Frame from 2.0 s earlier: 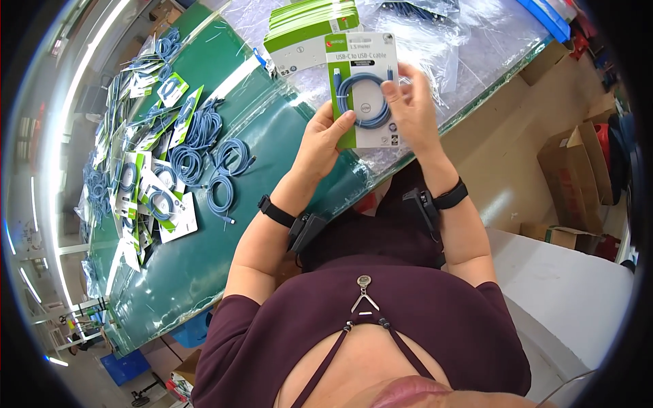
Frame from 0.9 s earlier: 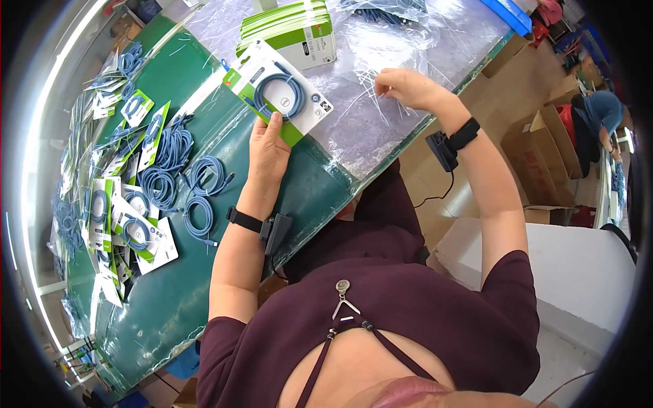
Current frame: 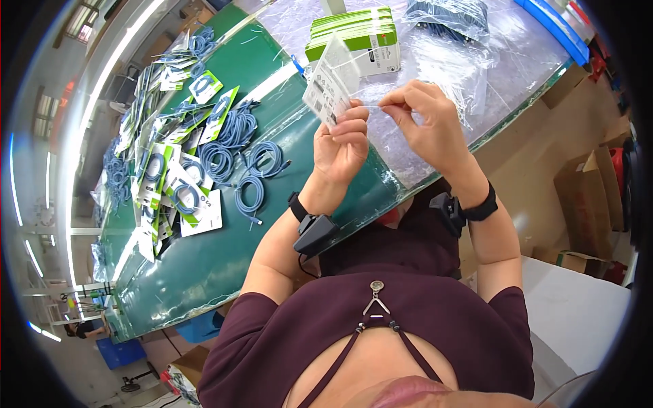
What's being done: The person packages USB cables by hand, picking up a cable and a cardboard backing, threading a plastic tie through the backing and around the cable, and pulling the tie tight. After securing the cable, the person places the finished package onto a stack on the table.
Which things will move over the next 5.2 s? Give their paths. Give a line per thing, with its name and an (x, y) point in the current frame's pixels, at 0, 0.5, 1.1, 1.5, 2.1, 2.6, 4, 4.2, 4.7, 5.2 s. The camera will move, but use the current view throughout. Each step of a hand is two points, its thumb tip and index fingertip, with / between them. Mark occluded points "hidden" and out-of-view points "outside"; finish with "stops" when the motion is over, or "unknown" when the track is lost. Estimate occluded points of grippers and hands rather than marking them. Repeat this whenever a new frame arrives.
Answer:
green and white card with blue cable attached: (333, 82) (347, 83) (363, 90) (400, 94) (434, 103) (426, 90) (408, 105) (413, 105) (403, 99) (401, 92)
white plastic zip tie: (371, 106) (369, 110) (383, 118) (391, 135) (420, 144) (438, 130) (440, 106) (434, 106) (424, 120) (419, 133)
left hand: (338, 104)/(347, 101) (347, 110)/(365, 105) (347, 107)/(373, 103) (375, 101)/(392, 95) (420, 115)/(426, 105) (426, 120)/(419, 102) (412, 131)/(402, 111) unknown
right hand: (389, 109)/(388, 107) (381, 118)/(379, 112) (396, 124)/(390, 111) (420, 119)/(424, 99) (460, 132)/(465, 111) (449, 142)/(449, 141) (445, 115)/(447, 111) (446, 114)/(442, 105) (439, 127)/(434, 117) (432, 142)/(427, 131)

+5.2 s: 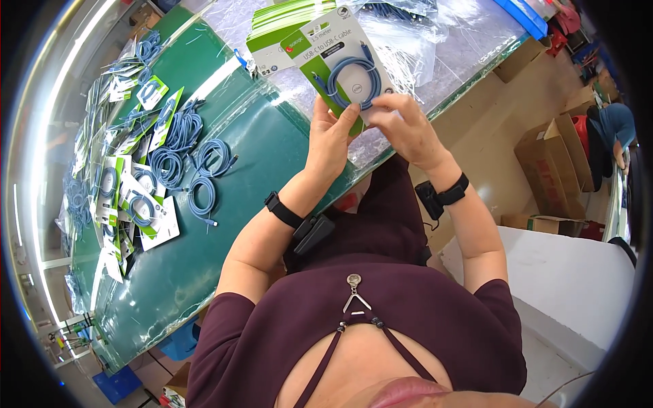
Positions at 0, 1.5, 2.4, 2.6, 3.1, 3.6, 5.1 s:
green and white card with blue cable attached: (344, 71) (352, 74) (433, 166) (435, 169) (436, 178) (438, 191) (356, 50)
white plastic zip tie: (366, 111) (364, 115) (428, 93) (431, 85) (434, 89) (445, 90) (375, 92)
left hand: (354, 104)/(342, 84) (355, 110)/(339, 90) (389, 137)/(390, 116) (394, 137)/(394, 118) (390, 136)/(397, 119) (389, 142)/(399, 131) (359, 97)/(339, 72)
right hand: (381, 119)/(375, 108) (375, 130)/(368, 122) (451, 168)/(417, 131) (456, 206)/(434, 168) (436, 207)/(429, 169) (410, 209)/(419, 176) (396, 108)/(391, 97)

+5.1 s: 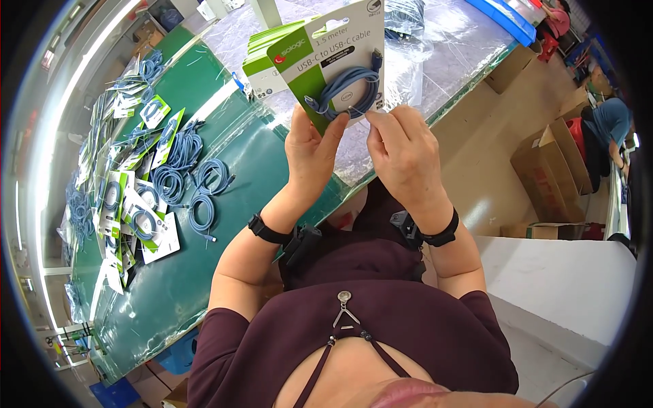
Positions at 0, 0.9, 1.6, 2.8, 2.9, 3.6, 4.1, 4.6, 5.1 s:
green and white card with blue cable attached: (339, 73) (353, 84) (321, 78) (244, 102) (212, 115) (89, 184) (99, 210) stops
coiled blue USB cable: (211, 176) (211, 176) (211, 176) (211, 176) (211, 176) (211, 176) (212, 170) (271, 125) (360, 94)
green and white cardboard backing: (265, 79) (265, 79) (265, 79) (265, 79) (265, 79) (265, 79) (265, 79) (265, 79) (288, 70)
left hand: (345, 118)/(325, 95) (345, 123)/(330, 103) (335, 121)/(318, 97) (263, 112)/(260, 102) (232, 120)/(231, 114) (95, 191)/(101, 186) (208, 156)/(202, 153) (262, 116)/(255, 110) (263, 86)/(248, 87)
right hand: (378, 127)/(372, 117) (374, 129)/(368, 120) (376, 114)/(376, 107) (342, 118)/(342, 103) (344, 122)/(342, 116) (338, 126)/(335, 125) (337, 124)/(334, 122) (292, 131)/(288, 116) (381, 110)/(376, 105)

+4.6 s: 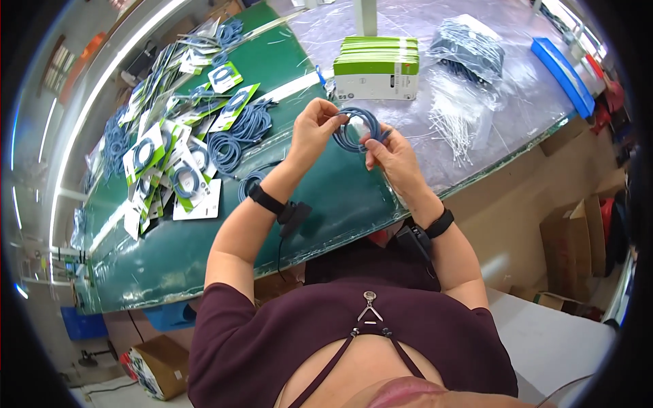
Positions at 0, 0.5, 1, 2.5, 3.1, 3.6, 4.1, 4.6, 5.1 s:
coiled blue USB cable: (356, 130) (442, 128) (445, 128) (440, 124) (415, 132) (419, 144) (429, 150) (422, 142) (428, 155)
green and white cardboard backing: (375, 81) (378, 81) (375, 77) (445, 126) (418, 135) (420, 140) (431, 148) (430, 145) (432, 155)
left hand: (344, 116)/(337, 109) (343, 87)/(329, 84) (327, 80)/(322, 84) (414, 156)/(414, 148) (401, 140)/(397, 133) (404, 146)/(401, 137) (411, 156)/(413, 144) (410, 154)/(410, 139) (417, 164)/(416, 147)
right hand: (371, 141)/(369, 125) (453, 148)/(450, 141) (451, 147)/(449, 139) (447, 147)/(439, 150) (446, 174)/(455, 164) (428, 177)/(422, 163) (448, 171)/(441, 161) (424, 170)/(421, 150) (426, 181)/(429, 133)

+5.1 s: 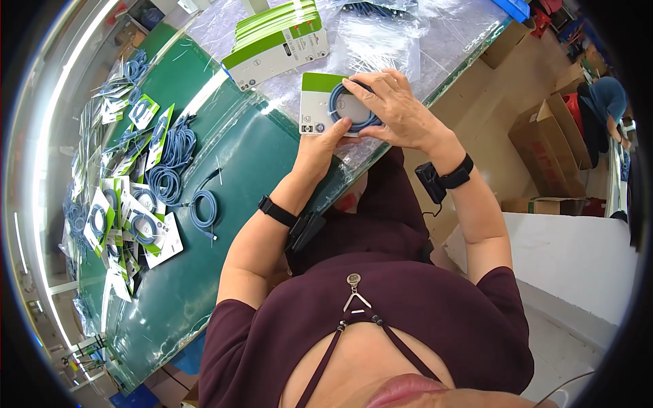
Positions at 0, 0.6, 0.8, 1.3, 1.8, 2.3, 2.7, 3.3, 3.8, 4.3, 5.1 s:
coiled blue USB cable: (354, 106) (350, 110) (345, 101) (344, 97) (338, 96) (300, 82) (294, 81) (284, 62) (278, 59) (282, 63) (312, 69)
green and white cardboard backing: (352, 105) (349, 106) (344, 102) (343, 99) (338, 102) (310, 88) (303, 87) (301, 54) (300, 53) (302, 53) (330, 72)
white plastic zip tie: hidden hidden hidden hidden hidden hidden (376, 80) (353, 94) (331, 98) (330, 98) (343, 106)
left hand: (348, 119)/(342, 102) (346, 117)/(342, 101) (338, 114)/(333, 101) (337, 113)/(335, 99) (334, 112)/(333, 98) (297, 95)/(293, 84) (288, 95)/(286, 86) (271, 80)/(289, 73) (268, 78)/(289, 69) (274, 80)/(294, 82) (303, 91)/(310, 83)
right hand: (365, 133)/(347, 83) (362, 133)/(350, 87) (377, 121)/(380, 76) (359, 122)/(356, 110) (352, 120)/(349, 112) (405, 81)/(408, 76) (384, 79)/(392, 79) (371, 103)/(375, 100) (365, 111)/(369, 110) (362, 110)/(367, 109) (343, 102)/(344, 91)

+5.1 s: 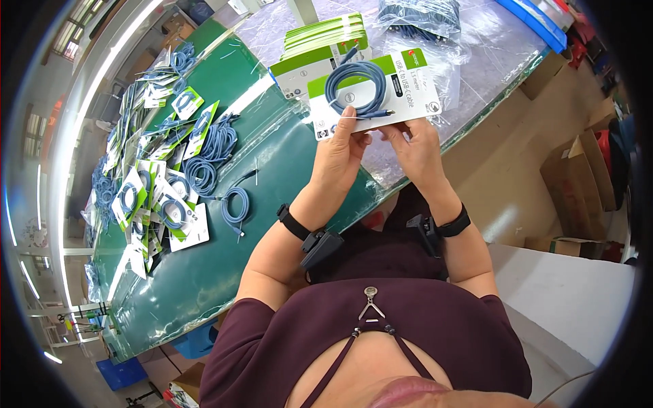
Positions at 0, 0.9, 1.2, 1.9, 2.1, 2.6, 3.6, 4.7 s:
coiled blue USB cable: (356, 89) (381, 107) (398, 116) (487, 171) (487, 171) (495, 196) (400, 104) (385, 104)
green and white cardboard backing: (372, 94) (371, 107) (385, 109) (428, 160) (427, 157) (433, 171) (389, 101) (368, 96)
white plastic zip tie: (382, 129) (377, 145) (405, 169) hidden hidden hidden (404, 129) (388, 115)
left hand: (345, 109)/(353, 102) (368, 127)/(356, 111) (380, 139)/(371, 123) (399, 167)/(407, 147) (400, 166)/(407, 146) (398, 165)/(408, 155) (380, 129)/(375, 118) (367, 117)/(359, 116)
right hand: (382, 124)/(384, 114) (386, 142)/(385, 128) (391, 147)/(394, 141) (396, 154)/(397, 126) (394, 153)/(393, 122) (420, 154)/(399, 129) (407, 134)/(420, 124) (399, 125)/(392, 117)

